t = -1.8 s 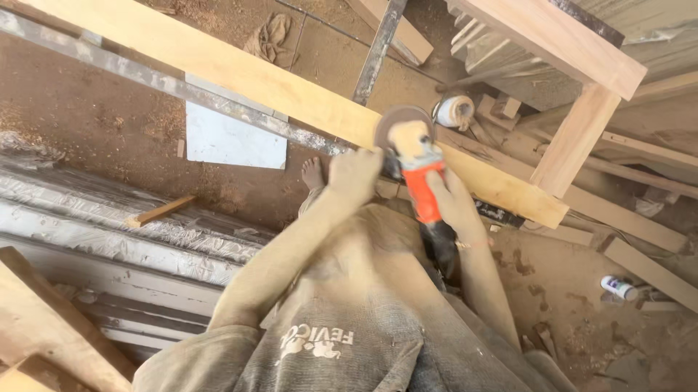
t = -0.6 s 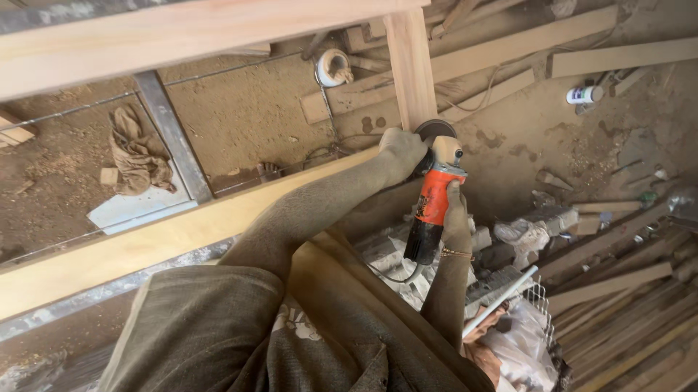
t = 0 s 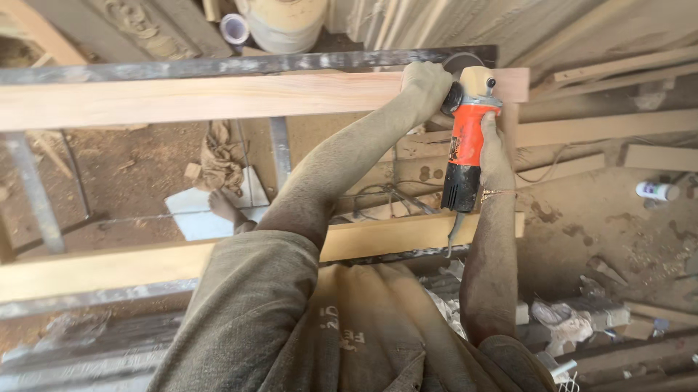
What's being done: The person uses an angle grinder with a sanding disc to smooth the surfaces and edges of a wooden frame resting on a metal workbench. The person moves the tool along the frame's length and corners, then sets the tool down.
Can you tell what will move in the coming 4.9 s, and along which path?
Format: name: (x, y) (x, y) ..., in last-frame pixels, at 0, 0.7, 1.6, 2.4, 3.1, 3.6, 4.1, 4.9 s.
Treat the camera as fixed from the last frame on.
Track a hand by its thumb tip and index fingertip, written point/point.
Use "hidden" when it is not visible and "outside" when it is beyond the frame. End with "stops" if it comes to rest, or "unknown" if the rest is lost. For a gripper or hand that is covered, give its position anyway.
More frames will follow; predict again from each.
orange and black angle grinder: (469, 133) (97, 115) (163, 123) (450, 131) (284, 102) (1, 99) outside (190, 308)
left hand: (433, 96)/(435, 92) (40, 119)/(39, 112) (112, 124)/(112, 116) (403, 95)/(407, 94) (232, 81)/(235, 73) outside outside (146, 322)/(144, 309)
right hand: (495, 112)/(468, 115) (48, 86)/(79, 94) (130, 98)/(170, 104) (465, 105)/(449, 107) (283, 75)/(277, 85) outside outside (168, 344)/(194, 298)

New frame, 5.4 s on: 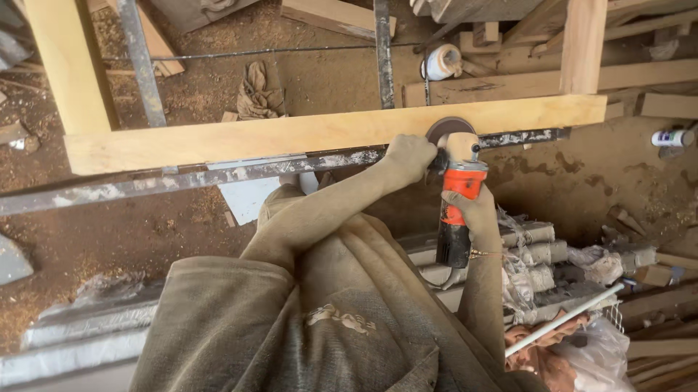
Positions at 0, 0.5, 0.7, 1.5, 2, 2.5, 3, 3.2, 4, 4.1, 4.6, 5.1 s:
orange and black angle grinder: (460, 192) (441, 151) (491, 147) (662, 177) (598, 122) (578, 56) outside outside outside outside (528, 211) (470, 289)
left hand: (417, 165)/(420, 157) (407, 142)/(405, 124) (438, 131)/(432, 110) (563, 205)/(588, 172) (535, 168)/(549, 147) (536, 91)/(528, 95) outside outside (492, 32)/(499, 28) (515, 61)/(525, 59) (435, 77)/(429, 77) (415, 149)/(409, 143)
right hand: (443, 193)/(452, 176) (433, 162)/(453, 145) (476, 155)/(495, 140) (648, 177)/(644, 175) (586, 118)/(589, 116) (564, 47)/(573, 50) outside outside outside outside (547, 225)/(541, 212) (497, 299)/(488, 291)

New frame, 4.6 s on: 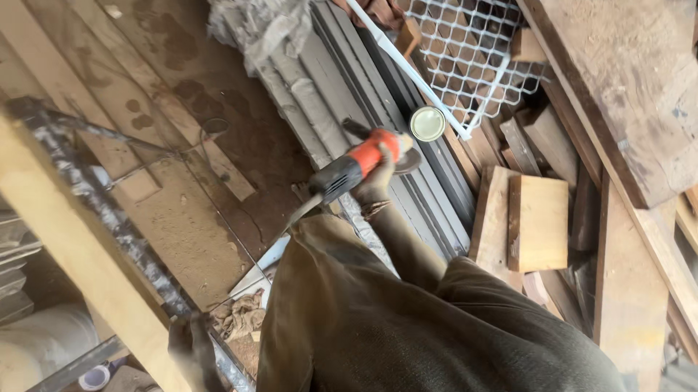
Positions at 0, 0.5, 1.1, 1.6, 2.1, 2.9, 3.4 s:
orange and black angle grinder: (363, 158) (461, 179) (434, 157) (495, 234) (495, 234) (495, 234) hidden
left hand: (196, 308)/(199, 304) (285, 266)/(281, 262) (258, 268)/(248, 264) (224, 231)/(230, 229) (243, 219)/(253, 211) (230, 304)/(232, 293) (168, 325)/(175, 309)
right hand: (381, 143)/(368, 137) (476, 160)/(466, 164) (423, 145)/(444, 155) (482, 138)/(477, 135) (341, 219)/(338, 212) (278, 297)/(237, 299) (320, 262)/(312, 264)

